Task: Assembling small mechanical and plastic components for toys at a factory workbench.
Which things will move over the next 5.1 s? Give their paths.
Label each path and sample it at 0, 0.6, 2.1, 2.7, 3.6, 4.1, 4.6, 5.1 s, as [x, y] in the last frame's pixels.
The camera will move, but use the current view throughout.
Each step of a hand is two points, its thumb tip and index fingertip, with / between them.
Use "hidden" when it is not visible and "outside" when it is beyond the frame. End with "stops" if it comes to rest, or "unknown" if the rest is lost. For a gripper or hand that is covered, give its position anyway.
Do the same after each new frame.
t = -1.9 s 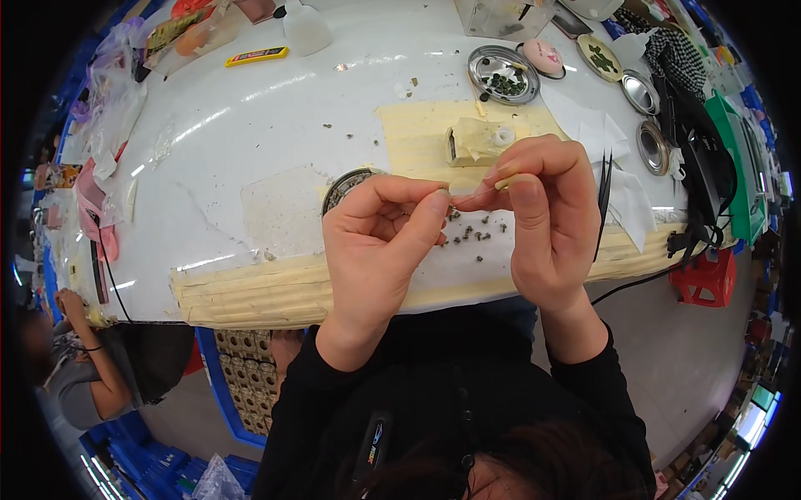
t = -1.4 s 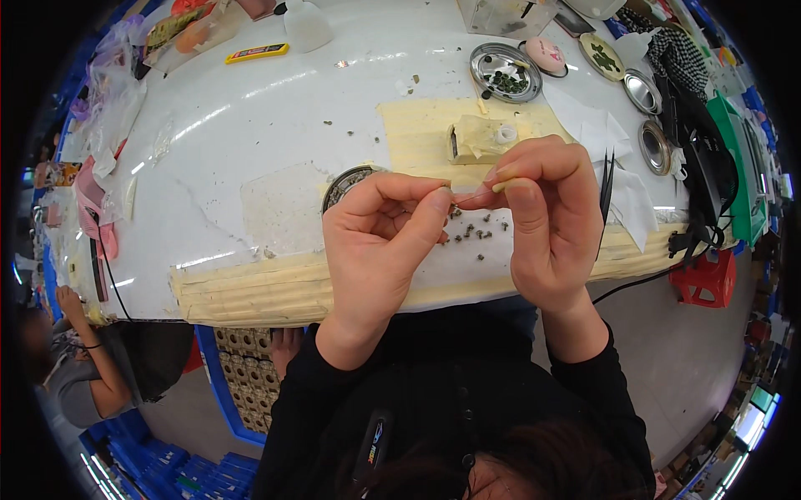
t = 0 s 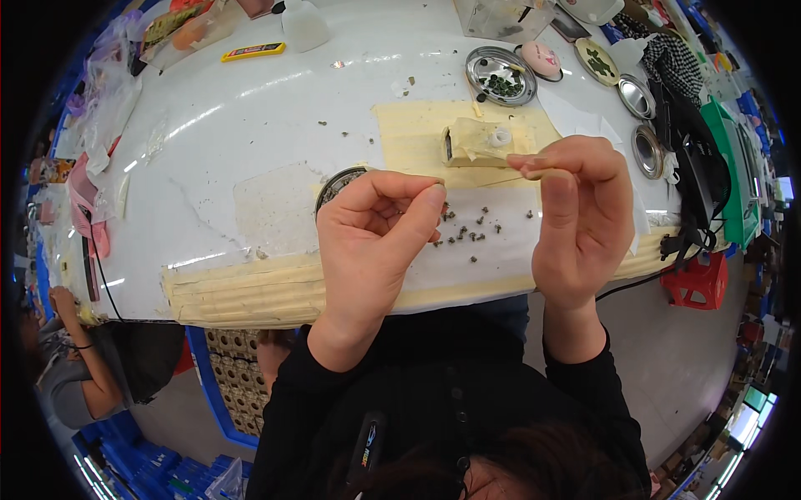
small metal stud piece: [442, 182] [446, 184] [435, 179] [443, 197] [459, 207] [452, 197] [467, 206] [474, 213]
needle applicator with yellow grip: [536, 174] [493, 191] [501, 130] stops
left hand: [437, 195]/[433, 185] [437, 196]/[439, 190] [430, 193]/[427, 182] [436, 217]/[424, 192] [452, 219]/[443, 203] [444, 215]/[440, 190] [445, 217]/[453, 199] [458, 232]/[459, 211]
right hand: [541, 167]/[544, 160] [506, 187]/[504, 173] [517, 127]/[526, 122] [467, 219]/[472, 209] [478, 222]/[477, 219] [479, 221]/[480, 214] [481, 213]/[492, 201] [482, 219]/[496, 205]

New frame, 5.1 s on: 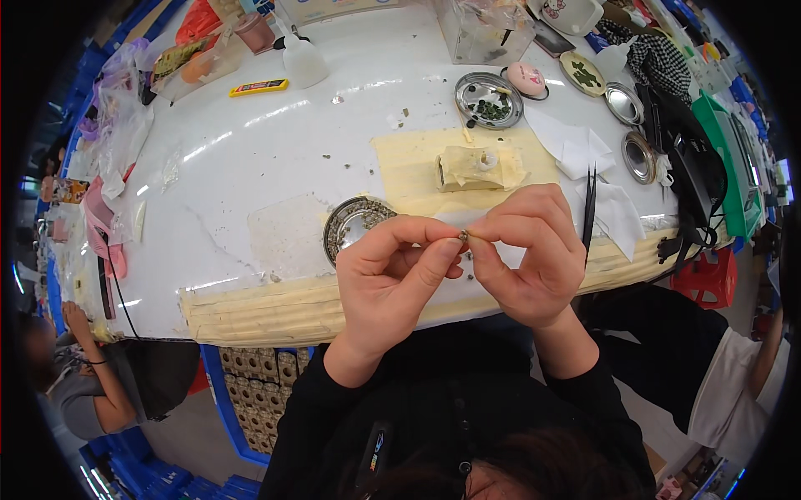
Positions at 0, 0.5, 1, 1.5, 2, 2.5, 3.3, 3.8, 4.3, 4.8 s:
small metal stud piece: [463, 235] [458, 225] [455, 222] [442, 229] [440, 227] [431, 220] stops
left hand: [449, 253]/[449, 233] [445, 244]/[447, 224] [441, 237]/[442, 221] [437, 241]/[428, 224] [439, 240]/[422, 228] [429, 233]/[413, 223] [434, 233]/[421, 221] [431, 230]/[421, 224] [433, 233]/[421, 223] [426, 230]/[419, 215]
right hand: [472, 239]/[482, 226] [470, 227]/[476, 216] [472, 228]/[477, 216] [467, 248]/[470, 244] [465, 247]/[474, 244] [452, 242]/[461, 236] [465, 237]/[467, 225] [465, 238]/[471, 226] [469, 231]/[472, 218] [473, 218]/[480, 212]

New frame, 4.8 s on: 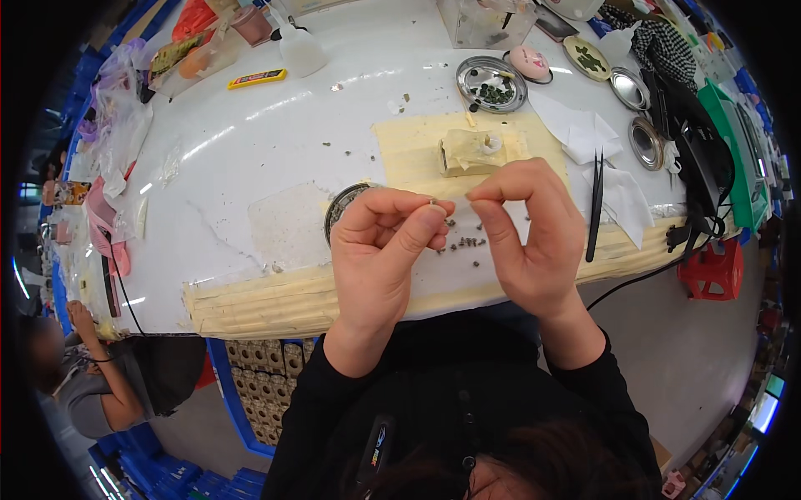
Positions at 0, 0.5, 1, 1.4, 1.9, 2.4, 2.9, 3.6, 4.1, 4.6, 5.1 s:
small metal stud piece: [433, 201] [405, 232] [432, 255] [435, 260] [385, 239] [361, 228] [382, 225] [407, 216] [411, 216] [412, 212] [418, 212]
left hand: [428, 216]/[421, 201] [392, 240]/[387, 228] [415, 264]/[425, 252] [419, 266]/[429, 254] [373, 250]/[379, 237] [351, 241]/[351, 225] [374, 240]/[375, 225] [399, 236]/[398, 214] [401, 234]/[401, 213] [400, 228]/[401, 212] [411, 231]/[406, 211]
right hand: [477, 203]/[484, 196] [471, 245]/[470, 227] [444, 250]/[440, 241] [445, 253]/[442, 247] [460, 214]/[462, 207] [446, 224]/[446, 218] [447, 216]/[447, 214] [440, 235]/[438, 222] [440, 236]/[437, 226] [433, 236]/[429, 226] [440, 234]/[439, 223]

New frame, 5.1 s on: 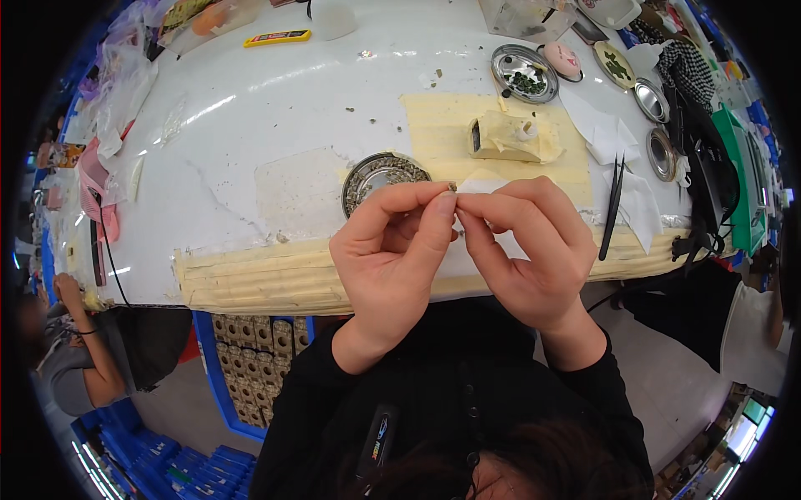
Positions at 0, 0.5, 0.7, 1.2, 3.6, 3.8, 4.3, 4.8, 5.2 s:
small metal stud piece: [453, 187] [450, 187] [461, 196] [462, 197] [462, 220] [463, 218] [469, 212] [474, 214] [484, 245]
left hand: [444, 207]/[440, 185] [441, 204]/[440, 187] [448, 213]/[448, 196] [451, 216]/[451, 203] unknown
right hand: [471, 214]/[476, 201] [475, 209]/[484, 196] [477, 201]/[488, 190] [475, 204]/[483, 191] [483, 239]/[475, 217] [483, 237]/[477, 217] [483, 231]/[482, 209] [490, 230]/[490, 209] [500, 243]/[507, 225]

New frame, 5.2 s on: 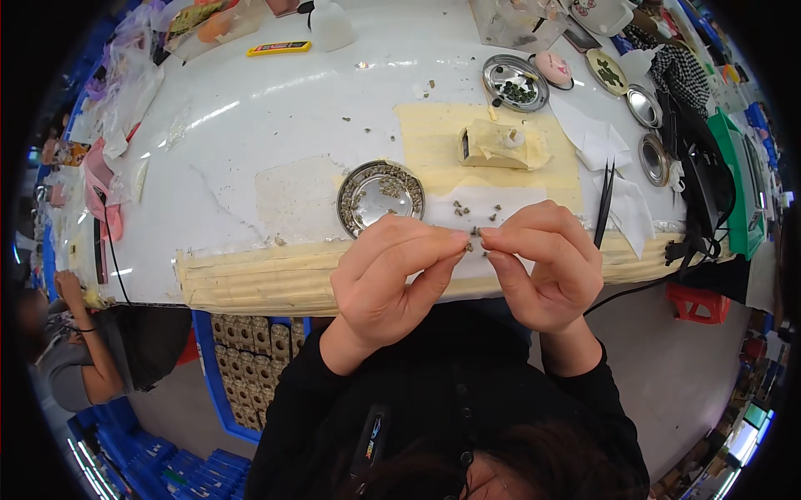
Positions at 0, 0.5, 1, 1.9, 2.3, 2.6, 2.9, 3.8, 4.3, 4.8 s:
small metal stud piece: [468, 247] [465, 258] [466, 255] [442, 249] stops
tiny metal part: [368, 130] [368, 130] [368, 130] [368, 130] [368, 130] [368, 130] [368, 130] [370, 133] [392, 180] [425, 249]
right hand: [486, 246]/[490, 228] [488, 262]/[493, 245] [479, 273]/[478, 248] [515, 246]/[521, 219] [517, 240]/[519, 217] [522, 236]/[524, 215] [523, 234]/[523, 216] [521, 236]/[521, 221] [518, 236]/[519, 221] [443, 250]/[450, 237]

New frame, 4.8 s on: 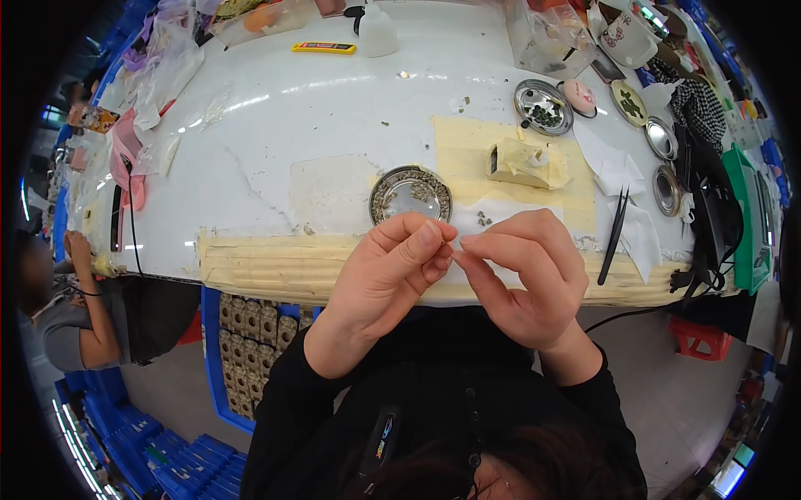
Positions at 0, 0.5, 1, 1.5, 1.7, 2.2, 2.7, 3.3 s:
tiny metal part: [452, 249] [415, 266] hidden hidden hidden [331, 223] [418, 235] [469, 245]
tiny metal part: [384, 122] [384, 122] [384, 122] [384, 122] [387, 125] [361, 135] [440, 250] [483, 255]
left hand: [421, 227]/[442, 233] [397, 258]/[418, 256] [305, 219]/[322, 212] unknown
right hand: [467, 253]/[476, 239] [446, 272]/[434, 261] [398, 113]/[405, 108] [396, 112]/[405, 108] [401, 116]/[412, 108] [389, 129]/[392, 129] [457, 254]/[443, 237] [495, 252]/[482, 237]

